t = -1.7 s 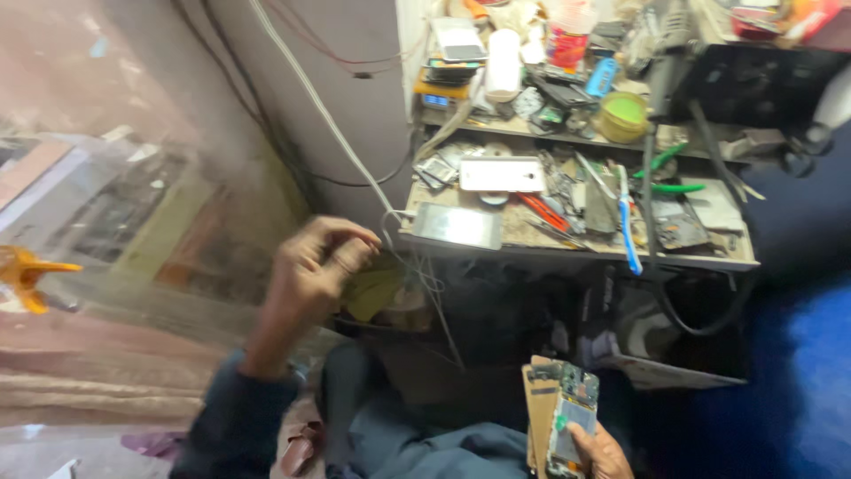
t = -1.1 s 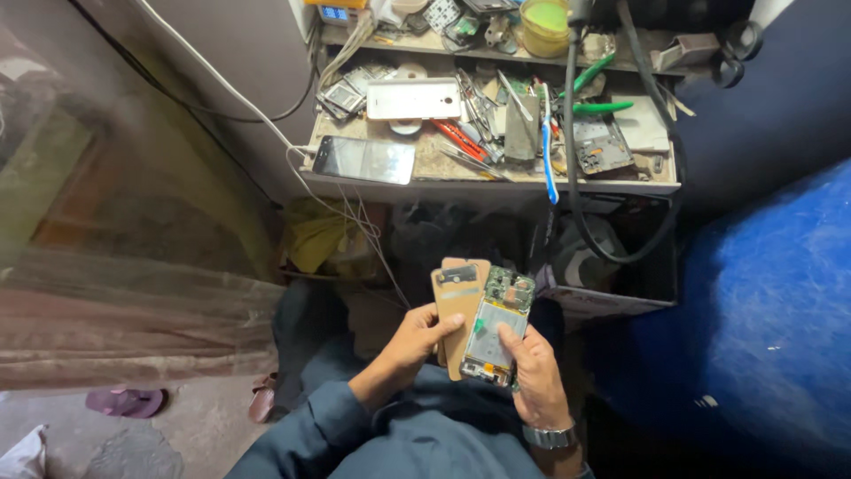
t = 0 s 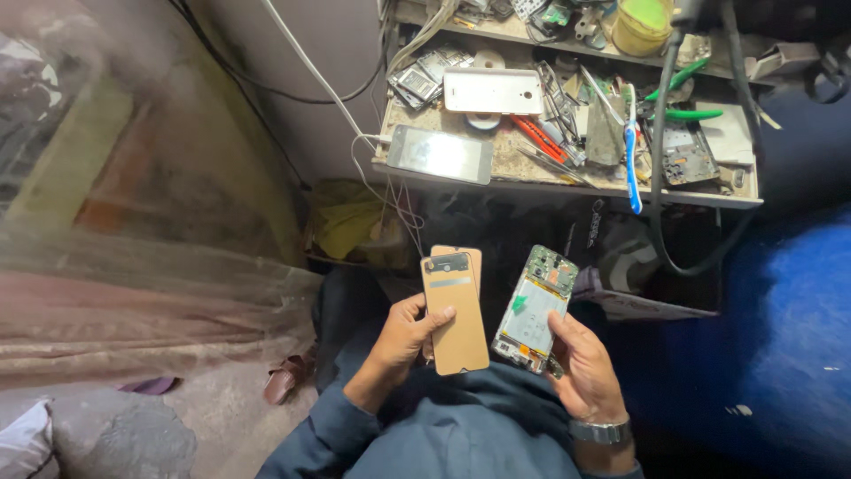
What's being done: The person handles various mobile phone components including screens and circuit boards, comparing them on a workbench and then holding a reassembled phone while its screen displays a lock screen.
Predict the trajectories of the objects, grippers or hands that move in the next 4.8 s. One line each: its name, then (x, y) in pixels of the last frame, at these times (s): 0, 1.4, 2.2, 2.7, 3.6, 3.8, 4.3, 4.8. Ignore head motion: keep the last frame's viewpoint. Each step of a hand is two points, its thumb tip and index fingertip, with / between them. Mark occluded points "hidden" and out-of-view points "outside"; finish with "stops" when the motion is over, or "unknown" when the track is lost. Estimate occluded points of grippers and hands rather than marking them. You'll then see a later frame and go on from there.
opened phone with exposed battery and circuit board: (535, 309) (602, 171) (624, 187) (607, 174) (475, 232) (466, 238) (455, 239) (433, 242)
copper-backed screen with grey strip: (455, 314) (459, 163) (485, 93) (496, 85) (485, 93) stops
copper-backed screen with yellow flex connector: (457, 301) (468, 141) (490, 88) (501, 87) (494, 95) stops
left hand: (452, 309)/(458, 309) (451, 160)/(461, 132) (486, 86)/(481, 73) (487, 75)/(481, 47) (464, 245)/(470, 238) (456, 253)/(461, 240) (446, 252)/(450, 241) (424, 266)/(426, 245)
right hand: (558, 313)/(534, 302) (628, 176)/(604, 167) (650, 195)/(620, 187) (633, 179)/(604, 172) (555, 235)/(548, 211) (570, 243)/(568, 242) (551, 286)/(549, 272) (555, 208)/(560, 197)

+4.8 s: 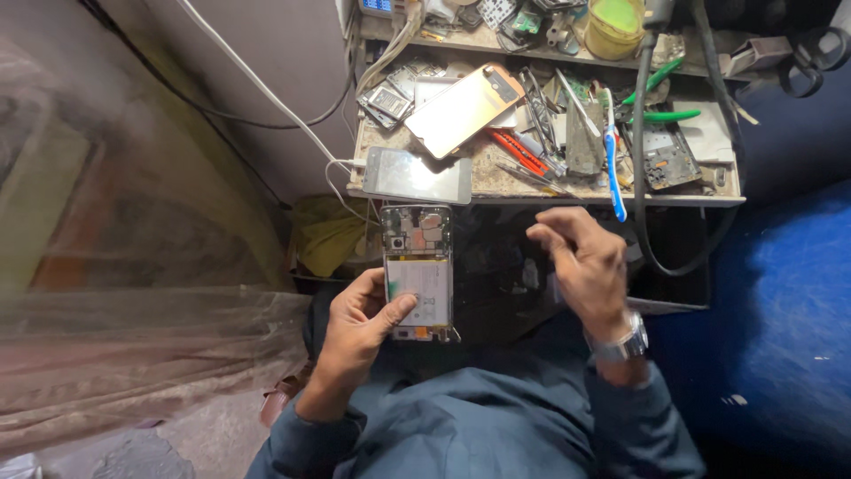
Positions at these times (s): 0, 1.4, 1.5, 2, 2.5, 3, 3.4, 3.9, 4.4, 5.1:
opened phone with exposed battery and circuit board: (418, 273) (420, 276) (422, 275) (420, 281) (430, 290) (432, 293) (431, 293) (427, 295) (404, 307) (381, 326)
left hand: (410, 298)/(410, 276) (419, 298)/(415, 281) (418, 299)/(415, 279) (423, 306)/(413, 280) (426, 306)/(422, 284) (433, 311)/(425, 286) (434, 316)/(425, 288) (421, 303)/(387, 267) (405, 292)/(418, 270) (363, 303)/(406, 282)
right hand: (540, 229)/(545, 217) (457, 314)/(452, 293) (452, 319)/(443, 294) (453, 331)/(466, 278) (444, 331)/(439, 315) (446, 327)/(441, 317) (446, 327)/(443, 318) (443, 325)/(438, 318) (440, 321)/(442, 299) (477, 144)/(465, 124)

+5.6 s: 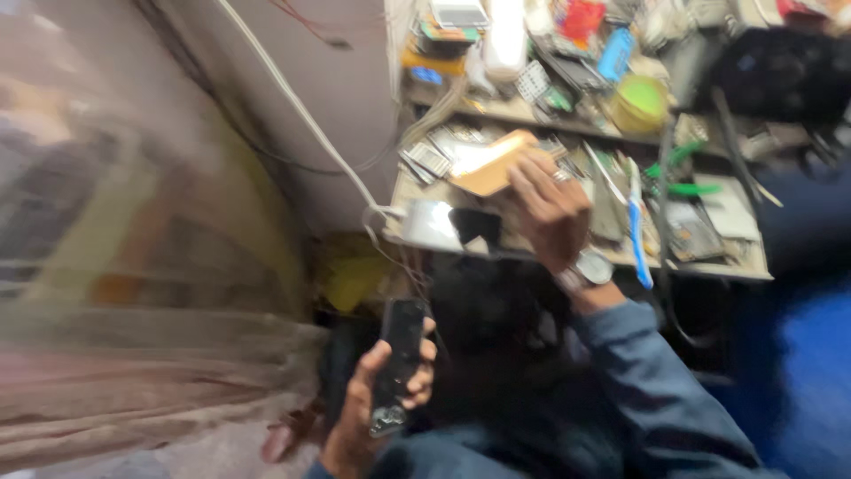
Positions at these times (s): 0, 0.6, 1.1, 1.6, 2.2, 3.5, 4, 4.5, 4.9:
opened phone with exposed battery and circuit board: (398, 365) (383, 351) (434, 388) (426, 387) (404, 359) (405, 349) (405, 358) (413, 365) (406, 362)
copper-backed screen with grey strip: (495, 165) (570, 257) (514, 338) (505, 345) (465, 360) (452, 356) (438, 358) (417, 363) (406, 363)
left hand: (386, 342)/(429, 325) (359, 327)/(414, 302) (422, 362)/(468, 353) (417, 364)/(455, 352) (376, 334)/(428, 315) (386, 332)/(422, 310) (398, 338)/(436, 341) (380, 347)/(448, 335) (364, 340)/(436, 315)
right hand: (506, 196)/(516, 169) (582, 259)/(578, 254) (515, 353)/(505, 330) (501, 357)/(503, 330) (464, 392)/(451, 358) (437, 400)/(425, 367) (432, 398)/(420, 364) (415, 407)/(432, 349) (407, 421)/(431, 356)

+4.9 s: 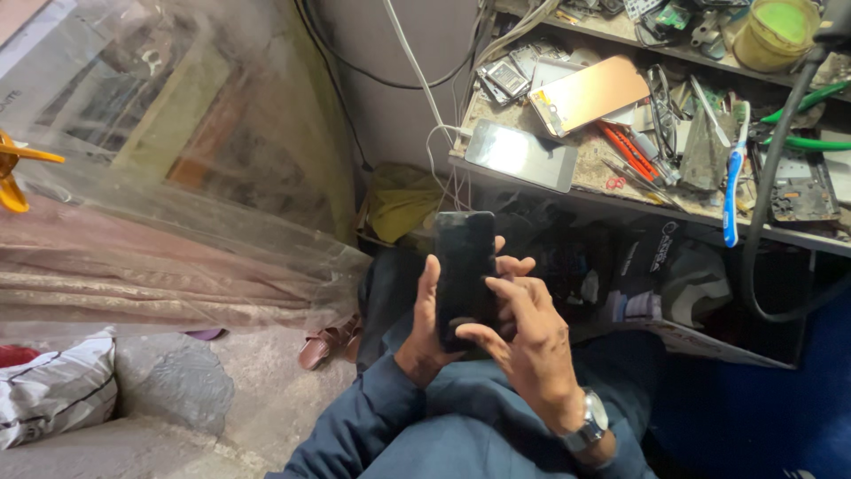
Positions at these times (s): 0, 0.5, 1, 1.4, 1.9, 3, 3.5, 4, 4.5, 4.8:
opened phone with exposed battery and circuit board: (464, 281) (455, 281) (439, 274) (437, 272) (438, 271) (482, 293) (457, 287) (461, 289) (471, 290) (469, 289)
copper-backed screen with grey strip: (467, 279) (457, 278) (444, 272) (440, 270) (439, 268) (487, 288) (461, 285) (471, 287) (479, 289) (483, 288)
left hand: (425, 252)/(500, 240) (414, 253)/(492, 238) (413, 242)/(460, 243) (401, 241)/(454, 240) (401, 243)/(467, 229) (469, 278)/(506, 296) (436, 262)/(488, 252) (454, 272)/(486, 259) (470, 277)/(497, 264) (471, 275)/(491, 259)
right hand: (458, 337)/(491, 279) (460, 356)/(477, 284) (461, 336)/(467, 315) (485, 332)/(492, 309) (472, 340)/(472, 321) (469, 376)/(487, 248) (470, 338)/(493, 295) (470, 344)/(480, 306) (475, 339)/(484, 308) (478, 334)/(487, 304)

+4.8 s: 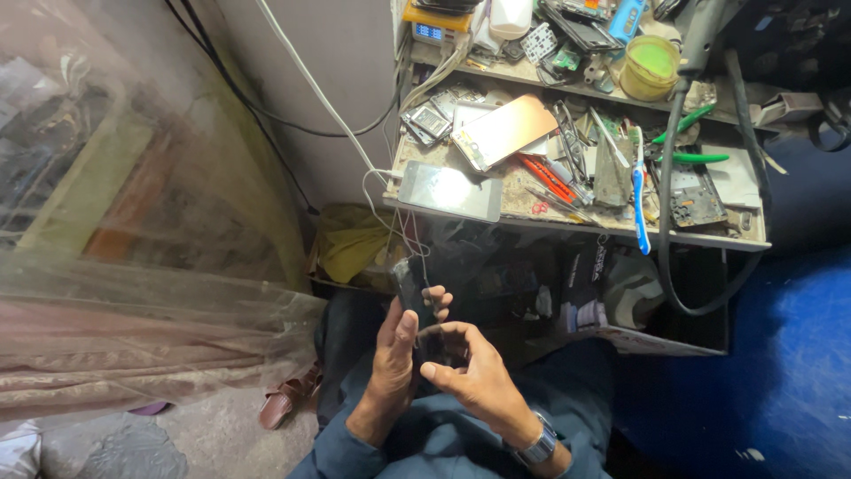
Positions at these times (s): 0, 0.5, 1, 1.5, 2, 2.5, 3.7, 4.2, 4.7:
opened phone with exposed battery and circuit board: (411, 323) (411, 319) (401, 330) (401, 326) (394, 335) (390, 319) (449, 292) (437, 235) (392, 252)
copper-backed screen with grey strip: (424, 321) (428, 319) (426, 330) (439, 328) (634, 142) outside stops
left hand: (409, 310)/(430, 291) (402, 310)/(429, 289) (384, 305)/(442, 292) (377, 295)/(440, 301) (406, 320)/(420, 294) (398, 327)/(400, 299) (466, 329)/(454, 246) (446, 273)/(456, 196) (401, 293)/(413, 216)
right hand: (425, 367)/(433, 334) (423, 375)/(441, 322) (442, 350)/(431, 338) (458, 343)/(441, 329) (651, 200)/(665, 192) (616, 46)/(617, 31) (551, 254)/(539, 239) (542, 239)/(530, 227) (508, 155)/(496, 170)

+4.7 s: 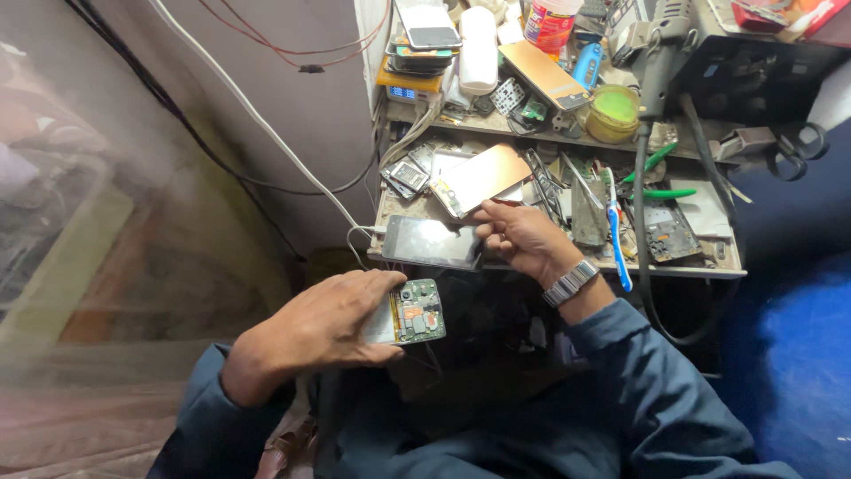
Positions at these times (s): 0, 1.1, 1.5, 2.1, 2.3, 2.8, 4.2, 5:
opened phone with exposed battery and circuit board: (383, 315) (436, 239) (444, 227) stops
copper-backed screen with yellow flex connector: (480, 180) (551, 182) (581, 212) (548, 247) (478, 289) (423, 313) (402, 318) (408, 361)
grey-backed screen with black end: (427, 21) (427, 21) (427, 21) (427, 21) (427, 21) (427, 21) (441, 27) (478, 340)
left hand: (395, 356)/(402, 275) (450, 272)/(460, 209) (453, 260)/(469, 203) (455, 251)/(454, 216) (454, 288)/(465, 273) (411, 315)/(419, 306) (392, 318)/(400, 316) (403, 357)/(406, 337)
right hand: (490, 203)/(480, 217) (567, 211)/(561, 219) (597, 244)/(593, 253) (574, 277)/(569, 287) (507, 314)/(500, 324) (482, 60)/(485, 70) (471, 36)/(479, 46) (494, 391)/(484, 354)

